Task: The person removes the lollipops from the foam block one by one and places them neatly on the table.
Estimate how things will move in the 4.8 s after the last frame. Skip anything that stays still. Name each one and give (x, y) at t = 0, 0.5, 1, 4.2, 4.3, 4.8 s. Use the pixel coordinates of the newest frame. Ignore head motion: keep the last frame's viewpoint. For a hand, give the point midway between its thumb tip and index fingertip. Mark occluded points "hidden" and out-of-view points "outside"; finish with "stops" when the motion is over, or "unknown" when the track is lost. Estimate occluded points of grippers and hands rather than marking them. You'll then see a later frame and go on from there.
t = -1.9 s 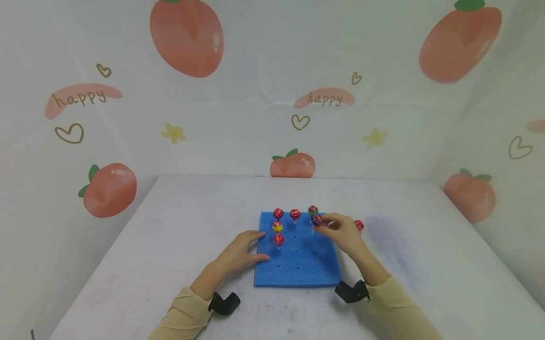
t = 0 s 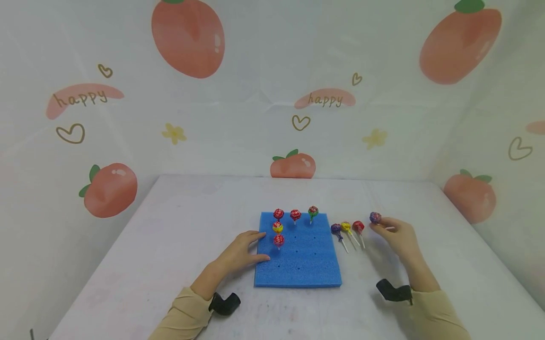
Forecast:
purple lollipop: (375, 217) (377, 220) (374, 224) (369, 229) stops
right hand: (373, 225) (376, 230) (375, 236) (312, 236) (305, 238) (284, 242)

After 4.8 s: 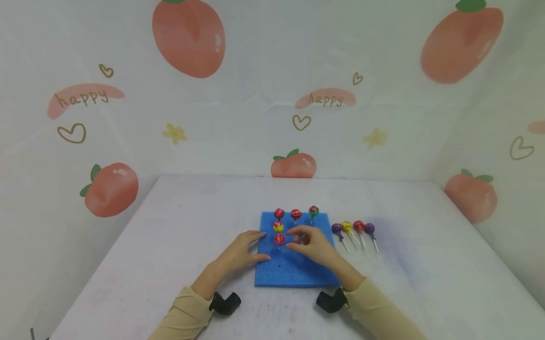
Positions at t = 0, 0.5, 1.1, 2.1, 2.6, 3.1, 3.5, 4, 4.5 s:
pink lollipop: (279, 240) (279, 240) (279, 241) (276, 235) (277, 236) (291, 227) (302, 221) (322, 214) (347, 207)
right hand: (284, 242) (279, 246) (277, 247) (278, 241) (281, 240) (293, 232) (305, 227) (325, 221) (348, 215)

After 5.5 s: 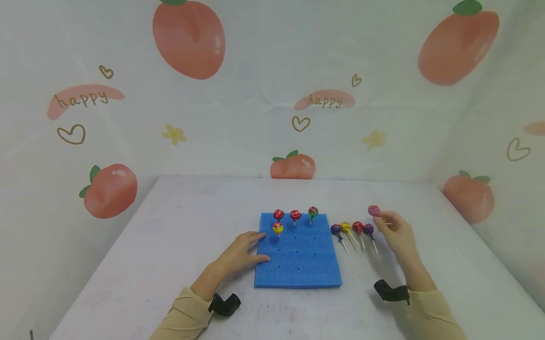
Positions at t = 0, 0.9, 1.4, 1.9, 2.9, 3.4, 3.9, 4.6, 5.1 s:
pink lollipop: (374, 211) (382, 222) (380, 226) stops
right hand: (375, 217) (385, 231) (384, 236) (382, 238) (380, 237) (380, 228) (362, 219) (311, 224) (286, 232)

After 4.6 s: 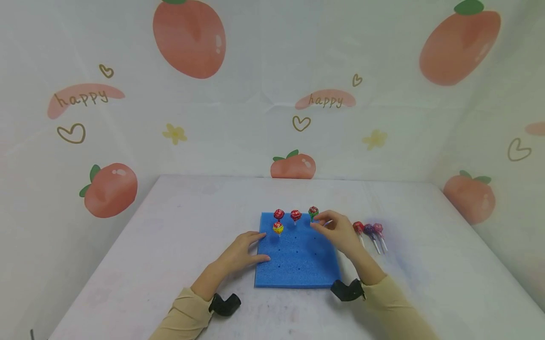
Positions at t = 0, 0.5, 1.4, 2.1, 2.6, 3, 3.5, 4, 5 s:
yellow lollipop: (278, 229) (278, 229) (278, 228) (278, 229) (279, 228) (280, 225) (284, 223) (292, 222) (316, 218)
right hand: (311, 224) (286, 232) (275, 234) (275, 235) (275, 232) (276, 231) (280, 231) (287, 230) (312, 226)

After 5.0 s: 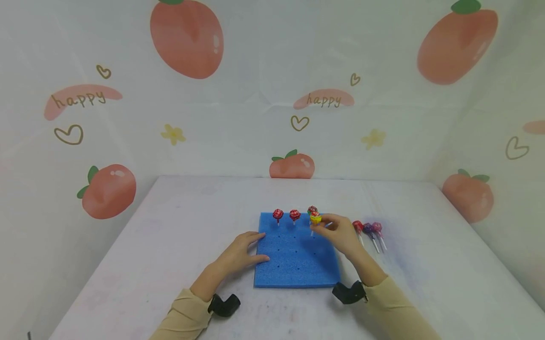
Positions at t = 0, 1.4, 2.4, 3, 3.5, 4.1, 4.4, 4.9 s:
yellow lollipop: (315, 218) (366, 212) (394, 218) (392, 224) (391, 226) (389, 227) stops
right hand: (311, 225) (362, 219) (394, 226) (393, 234) (391, 236) stops

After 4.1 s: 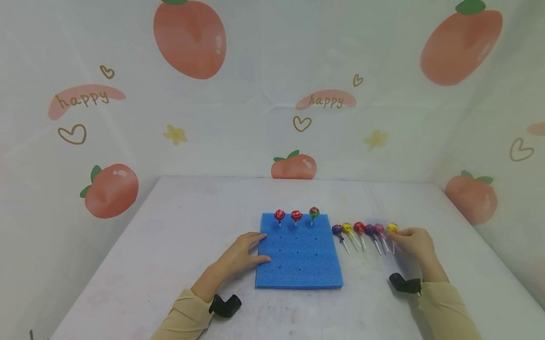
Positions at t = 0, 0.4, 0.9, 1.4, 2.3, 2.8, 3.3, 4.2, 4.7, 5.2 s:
right hand: (394, 239) (392, 241) (392, 241) (394, 238) (363, 219) (340, 219) (322, 220) (313, 220) stops

